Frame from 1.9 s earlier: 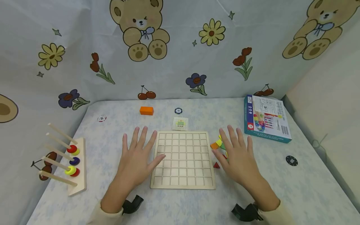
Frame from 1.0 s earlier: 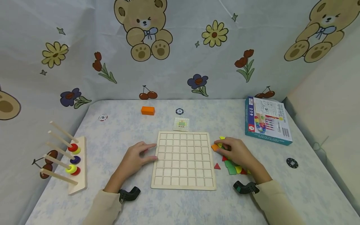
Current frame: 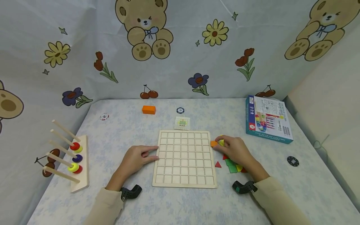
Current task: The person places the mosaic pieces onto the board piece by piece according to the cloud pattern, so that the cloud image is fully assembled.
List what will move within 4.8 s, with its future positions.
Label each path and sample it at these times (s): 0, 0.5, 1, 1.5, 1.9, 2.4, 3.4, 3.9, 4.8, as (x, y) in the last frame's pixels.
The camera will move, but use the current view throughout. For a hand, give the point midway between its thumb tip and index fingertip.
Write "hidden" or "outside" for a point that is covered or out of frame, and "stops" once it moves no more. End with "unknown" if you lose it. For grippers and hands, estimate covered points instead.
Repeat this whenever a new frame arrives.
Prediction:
orange square tile: (214, 144) (199, 140) (185, 141) stops
right hand: (217, 145) (201, 142) (188, 142) (186, 142) (186, 141) (195, 137) (227, 139) (225, 137) (222, 137)

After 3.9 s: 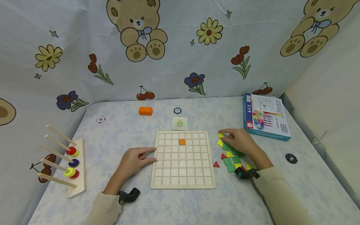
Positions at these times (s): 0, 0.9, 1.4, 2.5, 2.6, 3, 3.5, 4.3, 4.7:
yellow quarter-circle tile: (221, 135) (218, 134) (195, 140) (189, 142) stops
right hand: (222, 136) (220, 136) (196, 142) (189, 142) (189, 142) (206, 133) (236, 141) stops

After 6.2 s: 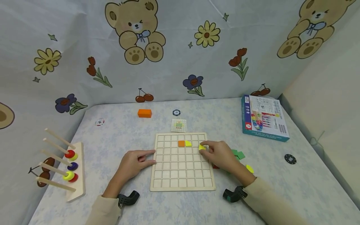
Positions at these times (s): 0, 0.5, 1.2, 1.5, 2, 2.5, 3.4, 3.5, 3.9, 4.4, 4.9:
yellow quarter-circle tile: (219, 144) (219, 144) (219, 144) (219, 144) (219, 144) (219, 143) (204, 154) (202, 158) (200, 157) (199, 159) (197, 158)
right hand: (202, 149) (196, 151) (197, 150) (216, 137) (221, 146) (220, 146) (206, 156) (203, 159) (201, 159) (202, 159) (199, 159)

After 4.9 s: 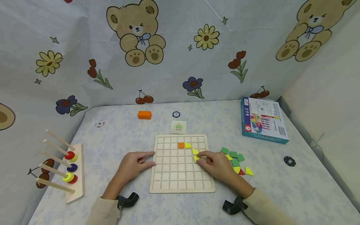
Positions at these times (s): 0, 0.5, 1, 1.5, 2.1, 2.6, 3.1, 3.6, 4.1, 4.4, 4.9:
yellow quarter-circle tile: (229, 157) (229, 157) (229, 157) (229, 157) (229, 157) (227, 157) (226, 157) (215, 153) (180, 147) (174, 146) (173, 147)
right hand: (198, 161) (199, 162) (205, 157) (233, 151) (235, 157) (231, 159) (227, 160) (216, 156) (180, 150) (175, 148) (175, 147)

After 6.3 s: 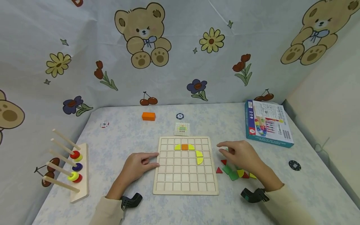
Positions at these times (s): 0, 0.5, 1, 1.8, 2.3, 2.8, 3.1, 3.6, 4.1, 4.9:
yellow quarter-circle tile: (253, 176) (253, 176) (253, 173) (250, 168) (223, 157) (193, 156) (178, 155) (170, 156) stops
right hand: (221, 151) (255, 171) (255, 177) (250, 170) (225, 160) (194, 159) (179, 157) (172, 157) (172, 156) (180, 155)

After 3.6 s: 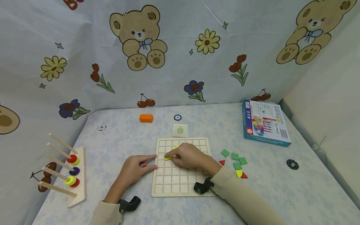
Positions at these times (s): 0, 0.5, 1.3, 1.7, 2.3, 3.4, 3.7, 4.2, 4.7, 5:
yellow quarter-circle tile: (239, 173) (239, 173) (239, 173) (239, 173) (239, 173) (236, 171) (234, 171) (232, 170) (212, 167) (187, 169)
right hand: (170, 158) (170, 158) (178, 156) (214, 158) (244, 176) (240, 171) (236, 172) (235, 171) (215, 168) (189, 171)

